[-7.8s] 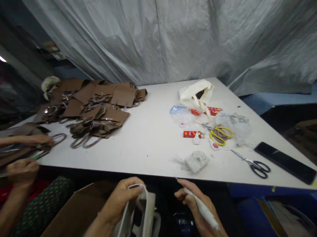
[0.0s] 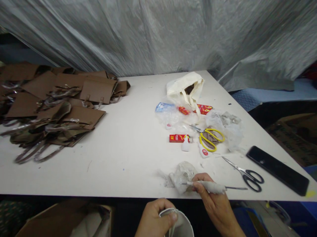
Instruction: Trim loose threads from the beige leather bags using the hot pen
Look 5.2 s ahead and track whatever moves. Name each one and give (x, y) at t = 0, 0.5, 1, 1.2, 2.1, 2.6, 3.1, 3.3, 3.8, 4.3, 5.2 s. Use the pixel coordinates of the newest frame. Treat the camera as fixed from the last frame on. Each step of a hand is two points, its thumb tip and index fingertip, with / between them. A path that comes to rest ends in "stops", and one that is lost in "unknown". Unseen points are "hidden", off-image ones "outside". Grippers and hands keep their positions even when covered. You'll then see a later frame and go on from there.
beige leather bag: (177, 226) (183, 233) outside outside (176, 230) (175, 228) (176, 230) (176, 231) (175, 234) outside outside
white-wrapped hot pen: (211, 187) (208, 195) (206, 198) (206, 199) (216, 196) (212, 195) (205, 195) (203, 196) (208, 215) outside outside
left hand: (178, 216)/(174, 217) (178, 222)/(178, 222) (181, 229)/(179, 227) (183, 229)/(180, 230) (174, 219)/(172, 222) (172, 215)/(171, 214) (173, 218)/(172, 216) (173, 218)/(172, 217) (174, 218)/(172, 218) (177, 236)/outside unknown
right hand: (195, 181)/(194, 188) (194, 191)/(193, 204) (192, 197)/(193, 211) (191, 199)/(192, 212) (199, 186)/(197, 193) (195, 186)/(193, 191) (189, 193)/(191, 206) (187, 195)/(189, 208) (187, 209)/(189, 222) unknown

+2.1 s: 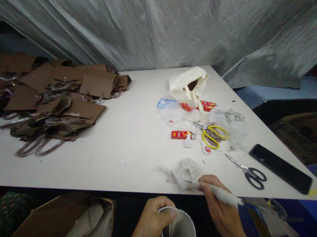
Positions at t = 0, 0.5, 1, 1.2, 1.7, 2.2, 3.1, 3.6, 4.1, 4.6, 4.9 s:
beige leather bag: (178, 224) (178, 223) (178, 225) (178, 226) (177, 229) outside outside outside outside outside outside
white-wrapped hot pen: (220, 194) (216, 192) (208, 192) (207, 193) (211, 211) outside outside outside outside outside outside
left hand: (177, 214)/(174, 216) (175, 211)/(173, 209) (175, 213)/(174, 211) (176, 213)/(174, 212) (176, 213)/(174, 213) (180, 231)/(177, 233) unknown
right hand: (202, 183)/(200, 189) (198, 182)/(196, 188) (193, 190)/(193, 202) (190, 191)/(191, 204) (190, 205)/(192, 217) unknown

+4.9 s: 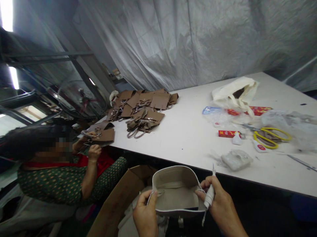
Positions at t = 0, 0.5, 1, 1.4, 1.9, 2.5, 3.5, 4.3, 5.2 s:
beige leather bag: (177, 194) (177, 195) (177, 195) (184, 189) (179, 167) (177, 166) (167, 176) (189, 191) (224, 178)
white-wrapped hot pen: (210, 194) (211, 197) (210, 199) (213, 192) (195, 155) (191, 154) (195, 177) (211, 181) (286, 180)
left hand: (156, 190)/(154, 193) (155, 192)/(153, 195) (155, 192)/(153, 193) (162, 164)/(162, 165) (165, 150)/(165, 152) (164, 150)/(163, 151) (146, 155)/(149, 159) (199, 184)/(201, 177) (223, 169)/(220, 171)
right hand: (199, 191)/(204, 189) (198, 194)/(203, 192) (198, 194)/(203, 193) (200, 186)/(202, 179) (188, 155)/(189, 152) (183, 153)/(185, 150) (185, 179)/(184, 177) (201, 175)/(203, 176) (259, 165)/(255, 166)

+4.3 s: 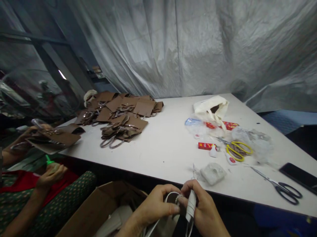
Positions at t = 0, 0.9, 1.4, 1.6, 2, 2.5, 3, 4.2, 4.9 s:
beige leather bag: (167, 221) (203, 197) (209, 196) (209, 195) (211, 197) (212, 199) (214, 201) (208, 194) (207, 194)
white-wrapped hot pen: (191, 204) (254, 197) (243, 182) (242, 180) (240, 179) (237, 181) (235, 182) (239, 174) (237, 173)
left hand: (178, 210)/(182, 199) (203, 187)/(200, 188) (207, 186)/(203, 188) (208, 186)/(204, 188) (209, 189)/(207, 190) (210, 192)/(209, 192) (212, 193)/(211, 195) (208, 181)/(204, 185) (207, 180)/(203, 184)
right hand: (181, 198)/(184, 198) (233, 181)/(229, 182) (229, 175)/(225, 180) (227, 173)/(224, 178) (225, 172)/(222, 177) (225, 176)/(221, 184) (221, 180)/(221, 189) (225, 170)/(224, 177) (223, 168)/(223, 175)

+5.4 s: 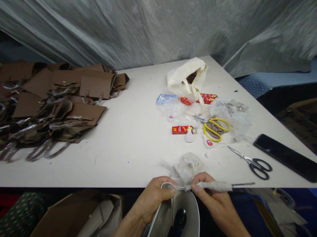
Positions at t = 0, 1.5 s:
beige leather bag: (177, 213) outside
white-wrapped hot pen: (216, 187) outside
left hand: (177, 191)/(174, 190) (162, 205)/(160, 199)
right hand: (193, 184)/(193, 191) (203, 217)/(200, 213)

